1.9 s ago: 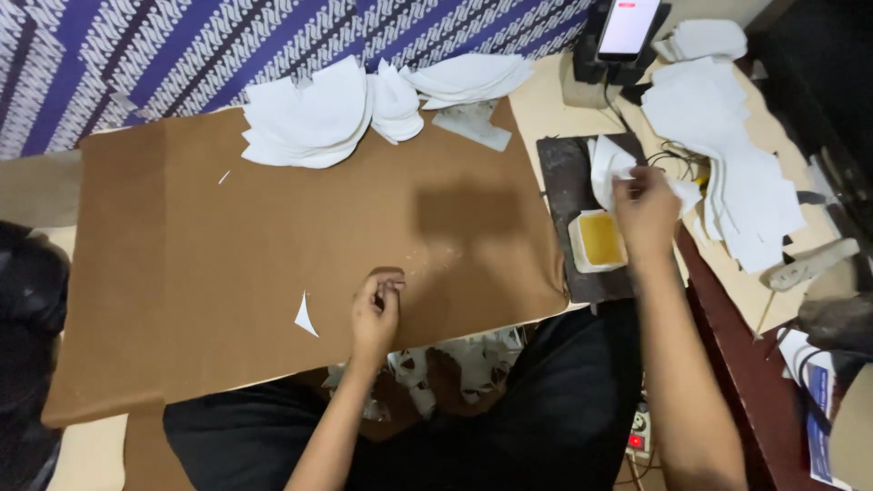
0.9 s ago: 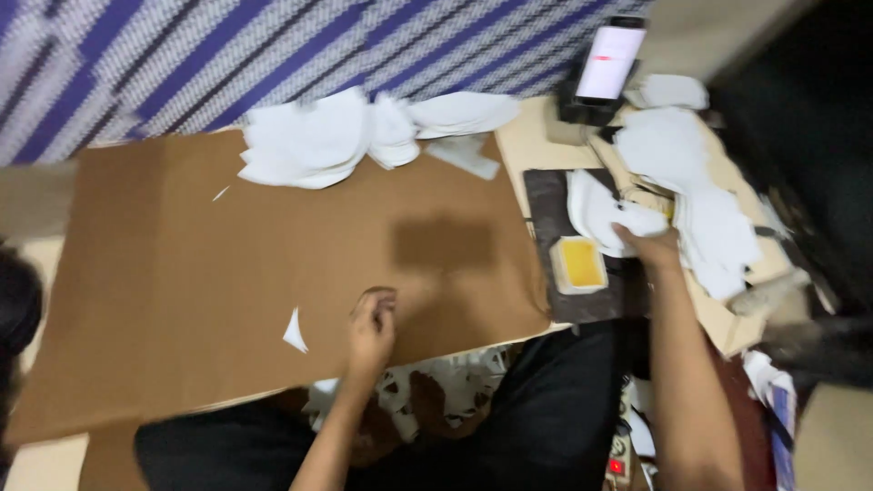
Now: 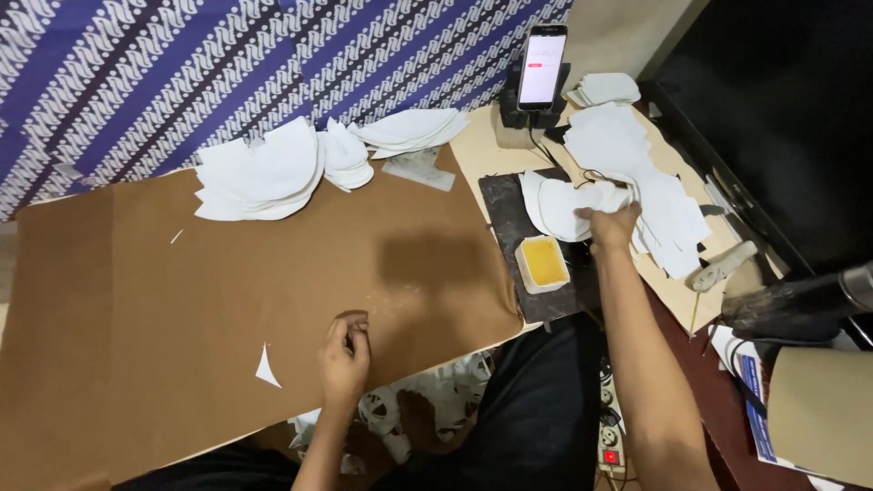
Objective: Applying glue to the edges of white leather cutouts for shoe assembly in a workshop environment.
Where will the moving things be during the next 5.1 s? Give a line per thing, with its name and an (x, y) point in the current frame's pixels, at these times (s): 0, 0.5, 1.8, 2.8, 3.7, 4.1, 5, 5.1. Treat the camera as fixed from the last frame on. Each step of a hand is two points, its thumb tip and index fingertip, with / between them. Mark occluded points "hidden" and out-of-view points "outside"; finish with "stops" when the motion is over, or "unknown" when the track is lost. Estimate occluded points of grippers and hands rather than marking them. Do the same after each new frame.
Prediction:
stack of white U-shaped cutouts: (562, 209) (521, 167) (366, 334) (365, 363) (390, 351) (381, 328) stops
white heart-shaped notched cutouts: (589, 202) (527, 134) (403, 313) (446, 302) stops
white U-shaped leather cutout: hidden hidden hidden hidden hidden (393, 355) (383, 366) (374, 359)
left hand: (356, 332)/(363, 320) (353, 322)/(363, 313) (384, 328)/(392, 320) (351, 336)/(367, 337) (363, 340)/(313, 321) (346, 329)/(333, 303) (349, 334)/(346, 328) (352, 338)/(357, 339)
right hand: (582, 213)/(632, 202) (535, 138)/(593, 113) (404, 343)/(412, 300) (396, 321)/(415, 305) (414, 325)/(435, 271) (509, 280)/(530, 259) (534, 292)/(542, 285) (538, 295)/(546, 290)

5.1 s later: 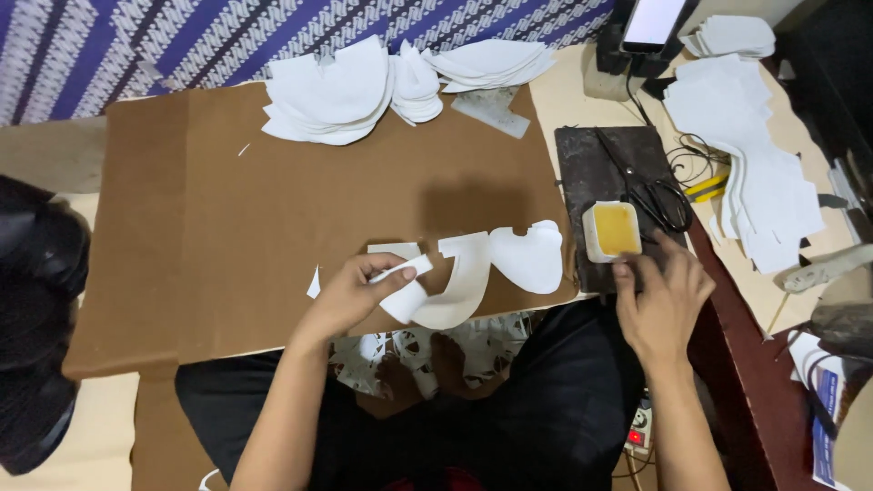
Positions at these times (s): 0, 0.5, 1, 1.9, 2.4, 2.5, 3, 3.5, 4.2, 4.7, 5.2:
white U-shaped leather cutout: (430, 300) (454, 307) (491, 331) (488, 348) (483, 334) (482, 336) (463, 327) (457, 348) (457, 349) (459, 334) (453, 341)
left hand: (412, 276)/(416, 278) (430, 289)/(434, 269) (457, 317)/(468, 302) (460, 322)/(475, 309) (450, 314)/(466, 302) (451, 316)/(469, 302) (384, 284)/(449, 289) (445, 337)/(464, 323) (437, 323)/(455, 326) (453, 351)/(465, 318) (448, 348)/(459, 313)
right hand: (614, 266)/(624, 262) (620, 270)/(623, 270) (510, 358)/(485, 307) (506, 352)/(485, 302) (505, 365)/(475, 320) (503, 375)/(471, 337) (485, 341)/(499, 284) (482, 361)/(466, 317) (495, 366)/(464, 324) (481, 366)/(483, 311) (491, 380)/(472, 335)

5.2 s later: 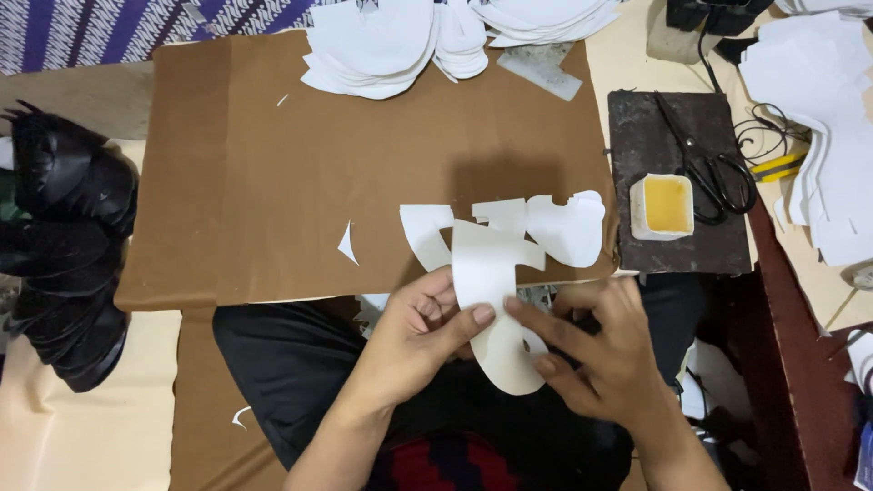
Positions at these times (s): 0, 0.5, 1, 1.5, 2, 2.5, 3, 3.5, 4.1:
white U-shaped leather cutout: (491, 311) (497, 322) (496, 322) (443, 288) (451, 272) (455, 273) (500, 277) (488, 284) (493, 286)
left hand: (488, 318)/(501, 283) (491, 332)/(506, 294) (487, 328)/(498, 296) (426, 268)/(431, 247) (439, 294)/(438, 250) (436, 275)/(439, 241) (486, 286)/(496, 262) (474, 281)/(487, 257) (481, 309)/(494, 277)
right hand: (529, 355)/(512, 307) (530, 365)/(515, 309) (554, 369)/(547, 306) (663, 254)/(682, 209) (651, 231)/(664, 217) (679, 251)/(684, 245) (617, 321)/(537, 265) (579, 329)/(498, 282) (510, 321)/(513, 273)

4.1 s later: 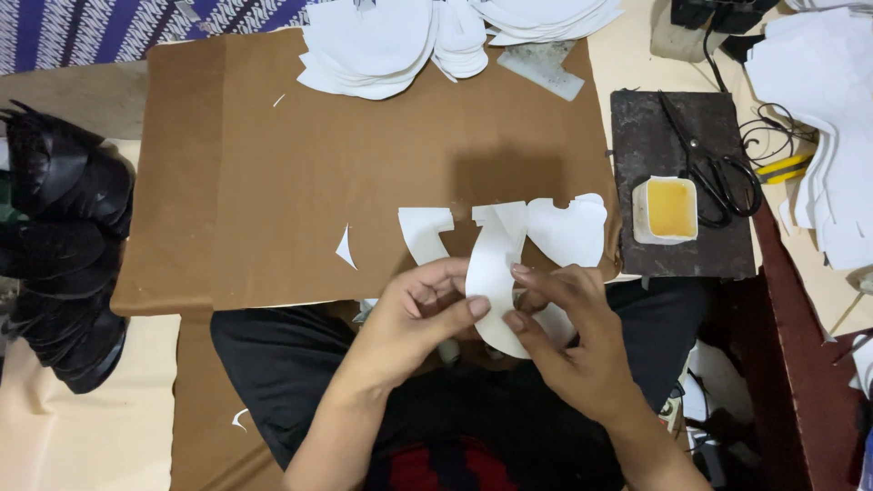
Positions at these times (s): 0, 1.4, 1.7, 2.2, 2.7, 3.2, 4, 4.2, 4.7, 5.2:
white U-shaped leather cutout: (494, 286) (495, 304) (498, 306) (493, 311) (492, 300) (448, 278) (454, 263) (473, 288) (500, 310) (480, 302)
left hand: (481, 310)/(494, 277) (480, 308)/(501, 295) (485, 321)/(499, 305) (480, 309)/(499, 295) (488, 321)/(502, 293) (441, 276)/(446, 243) (443, 271)/(453, 236) (463, 291)/(466, 243) (490, 324)/(502, 279) (471, 301)/(479, 258)
right hand: (510, 322)/(513, 273) (502, 351)/(501, 295) (500, 357)/(503, 306) (499, 362)/(506, 288) (515, 341)/(555, 266) (647, 230)/(673, 208) (673, 257)/(701, 225) (690, 255)/(709, 261) (599, 363)/(511, 281) (545, 397)/(506, 345)

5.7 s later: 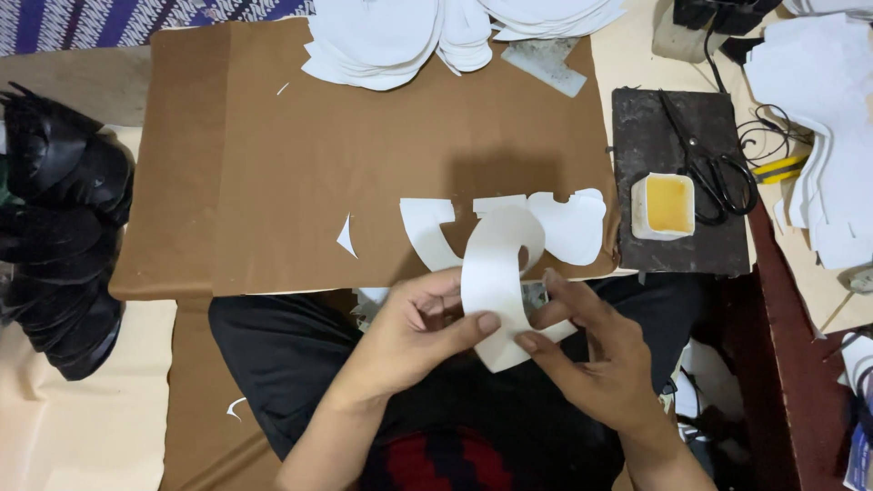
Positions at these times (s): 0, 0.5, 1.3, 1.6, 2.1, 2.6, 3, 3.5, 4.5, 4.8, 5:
white U-shaped leather cutout: (494, 289) (487, 298) (490, 286) (492, 279) (487, 282) (495, 278) (498, 278) (501, 283) (500, 282) (494, 321) (532, 291)
left hand: (489, 327)/(503, 293) (481, 320)/(497, 274) (481, 312)/(495, 272) (488, 323)/(501, 280) (480, 317)/(495, 274) (463, 302)/(481, 270) (478, 301)/(488, 279) (474, 302)/(490, 279) (469, 306)/(485, 283) (454, 311)/(473, 288) (415, 261)/(437, 300)
right hand: (522, 343)/(543, 276) (510, 371)/(511, 298) (525, 349)/(513, 321) (517, 347)/(506, 300) (513, 361)/(506, 306) (530, 328)/(560, 272) (497, 340)/(506, 282) (526, 367)/(511, 328) (561, 426)/(533, 353) (542, 320)/(559, 239) (581, 280)/(639, 200)

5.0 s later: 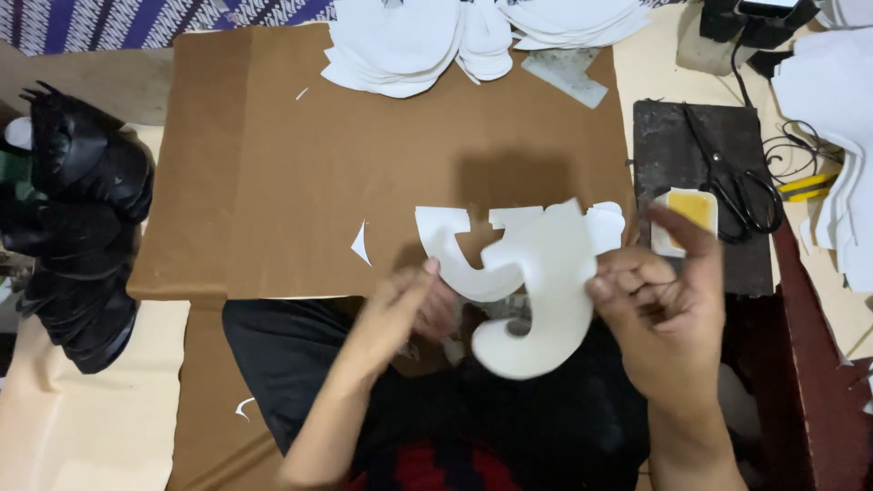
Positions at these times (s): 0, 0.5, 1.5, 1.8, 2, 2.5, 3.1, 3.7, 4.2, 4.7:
white U-shaped leather cutout: (548, 300) (475, 231) (392, 163) (383, 151) stops
white U-shaped leather cutout: hidden hidden hidden hidden (480, 273) (480, 273) (472, 265) (459, 254) (518, 296) (531, 316)
left hand: (429, 266)/(450, 305) (421, 224)/(421, 201) (363, 156)/(346, 149) (355, 161)/(326, 145) (422, 206)/(407, 215) (444, 219)/(439, 192) (441, 210)/(440, 197) (432, 222)/(441, 211) (483, 269)/(493, 257) (501, 291)/(514, 275)
right hand: (599, 290)/(661, 210) (542, 201)/(599, 128) (432, 146)/(455, 119) (453, 167)/(477, 131) (561, 212)/(573, 192) (654, 222)/(682, 208) (674, 248)/(701, 218) (666, 251)/(697, 233) (628, 304)/(614, 258) (572, 332)/(522, 269)

